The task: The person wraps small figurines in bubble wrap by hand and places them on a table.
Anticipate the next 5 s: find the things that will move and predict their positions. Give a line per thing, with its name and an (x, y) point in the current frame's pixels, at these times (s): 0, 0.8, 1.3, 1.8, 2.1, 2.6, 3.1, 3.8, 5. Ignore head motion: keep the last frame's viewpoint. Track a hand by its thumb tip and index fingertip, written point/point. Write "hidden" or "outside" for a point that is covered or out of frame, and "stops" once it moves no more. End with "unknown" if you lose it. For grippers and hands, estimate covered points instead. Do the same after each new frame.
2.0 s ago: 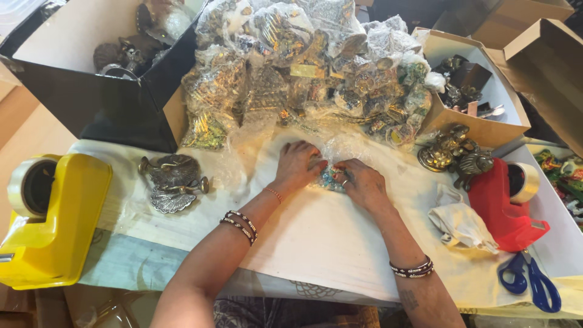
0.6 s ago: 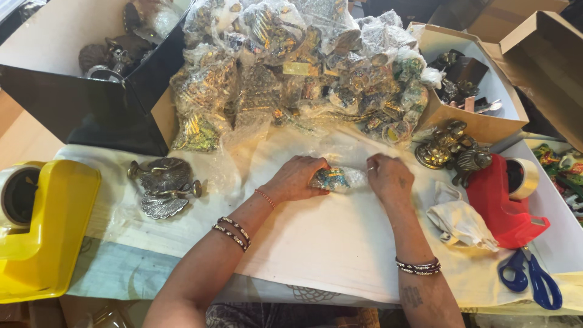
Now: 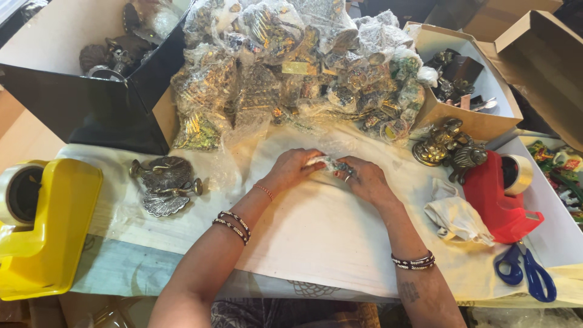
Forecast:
turquoise figurine in bubble wrap: (332, 167) (330, 172) (332, 174) (328, 163) (330, 163) (342, 157) (335, 161) (321, 154) (330, 161)
left hand: (324, 166)/(323, 158) (303, 146)/(310, 135) (322, 181)/(328, 165) (325, 164)/(320, 152) (322, 162)/(315, 151) (338, 168)/(341, 160) (339, 167)/(336, 145) (319, 147)/(321, 144) (336, 171)/(329, 154)

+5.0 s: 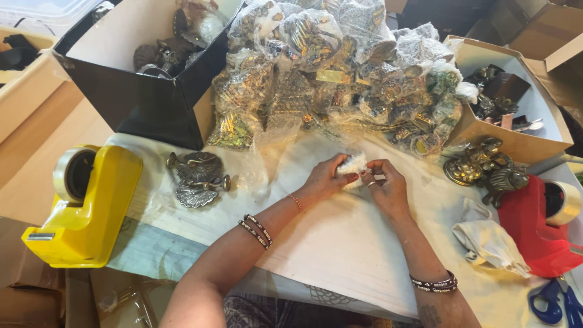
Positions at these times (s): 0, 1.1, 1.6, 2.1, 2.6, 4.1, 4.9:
turquoise figurine in bubble wrap: (352, 167) (243, 38) (247, 45) stops
clear plastic wrap scrap: (270, 153) (270, 153) (270, 153) (299, 144) (362, 186) (370, 185) (365, 166)
left hand: (357, 177)/(351, 159) (248, 52)/(253, 27) (269, 73)/(262, 36) (303, 164)/(316, 144) (373, 210)/(372, 192) (354, 192)/(362, 178) (348, 188)/(360, 181)
right hand: (363, 172)/(368, 166) (361, 181)/(364, 172) (362, 180)/(364, 172) (361, 181)/(363, 172) (375, 172)/(371, 169) (346, 199)/(347, 161) (324, 220)/(324, 183)

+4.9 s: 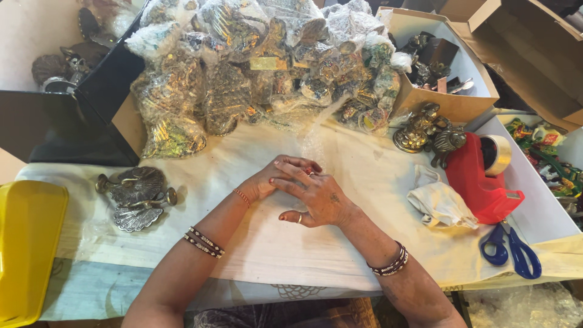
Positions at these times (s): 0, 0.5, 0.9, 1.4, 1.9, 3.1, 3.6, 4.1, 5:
clear plastic wrap scrap: (313, 155) (301, 156) (301, 164) (291, 156) (323, 153) (510, 214) (528, 202) stops
left hand: (300, 180)/(312, 171) (293, 158)/(296, 140) (296, 167)/(298, 142) (292, 156)/(293, 147) (301, 168)/(301, 152) (304, 171)/(306, 162) (304, 171)/(307, 163) (306, 173)/(308, 165) (305, 175)/(307, 169)
right hand: (279, 219)/(273, 181) (303, 169)/(307, 150) (314, 163)/(315, 157) (298, 173)/(297, 144) (341, 155)/(335, 137) (512, 207)/(511, 199) outside outside outside

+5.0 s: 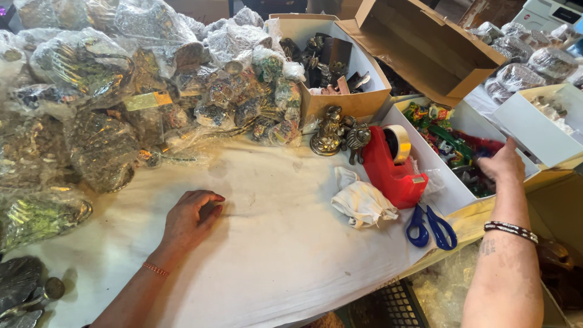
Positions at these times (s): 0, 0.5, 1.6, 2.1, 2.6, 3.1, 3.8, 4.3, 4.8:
dark blue painted elephant figurine: (482, 157) (527, 142) (328, 151) (218, 202) (217, 203) (216, 198) (221, 198) stops
crumpled bubble wrap sheet: hidden hidden hidden hidden hidden hidden hidden (474, 261) (503, 277)
left hand: (219, 209)/(220, 201) (218, 207)/(219, 199) (217, 206)/(218, 197) (219, 208)/(209, 187) (225, 214)/(215, 193) (222, 206)/(215, 186) stops
right hand: (476, 161)/(511, 143) (525, 134)/(532, 131) (319, 154)/(330, 138) (237, 219)/(219, 186) (259, 182)/(261, 171) (289, 257)/(286, 224) (437, 284)/(438, 271) (462, 271)/(459, 263) (530, 271)/(524, 258)

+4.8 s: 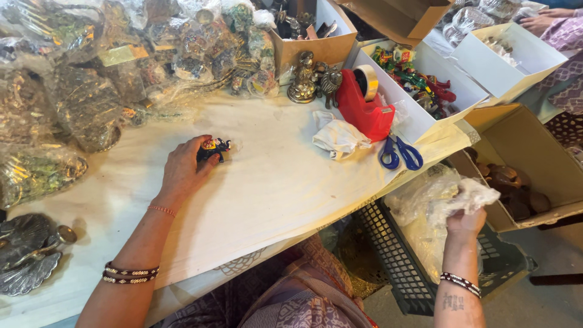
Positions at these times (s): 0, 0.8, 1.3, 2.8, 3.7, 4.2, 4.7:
dark blue painted elephant figurine: (212, 149) (205, 152) (198, 153) hidden (248, 114) (245, 117) (241, 120)
crumpled bubble wrap sheet: (460, 197) (300, 146) (275, 157) (203, 143) (213, 139) (209, 150) (207, 157)
left hand: (216, 158)/(208, 138) (216, 156)/(213, 138) (216, 179)/(222, 150) (170, 141)/(159, 123) (178, 147)/(152, 120) (179, 147)/(154, 121) (185, 140)/(187, 134)
right hand: (480, 187)/(475, 178) (284, 150)/(287, 132) (263, 146)/(260, 128) (303, 138)/(301, 129) (246, 94)/(239, 90) (226, 123)/(218, 109) (210, 143)/(208, 118)

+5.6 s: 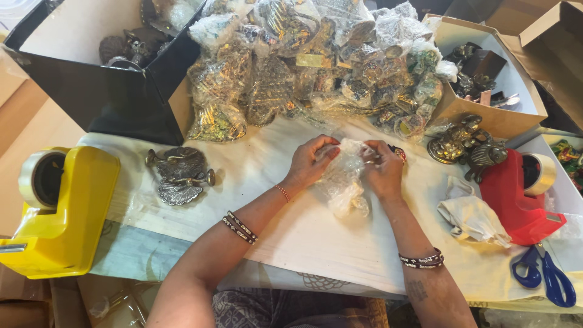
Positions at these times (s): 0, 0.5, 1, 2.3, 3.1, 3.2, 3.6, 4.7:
crumpled bubble wrap sheet: (345, 176) (342, 182) (348, 179) (341, 165) (338, 146) (347, 131) (333, 136) (334, 142)
left hand: (340, 155)/(337, 146) (347, 168)/(339, 155) (344, 159)/(342, 162) (320, 134)/(323, 141) (299, 119)/(295, 112) (302, 124)/(293, 112) (331, 147)/(332, 141) (331, 153)/(333, 132)
right hand: (368, 150)/(364, 146) (355, 150)/(359, 150) (376, 139)/(373, 146) (389, 139)/(400, 128) (366, 154)/(360, 149) (374, 148)/(371, 142) (365, 149)/(368, 138) (346, 172)/(349, 154)

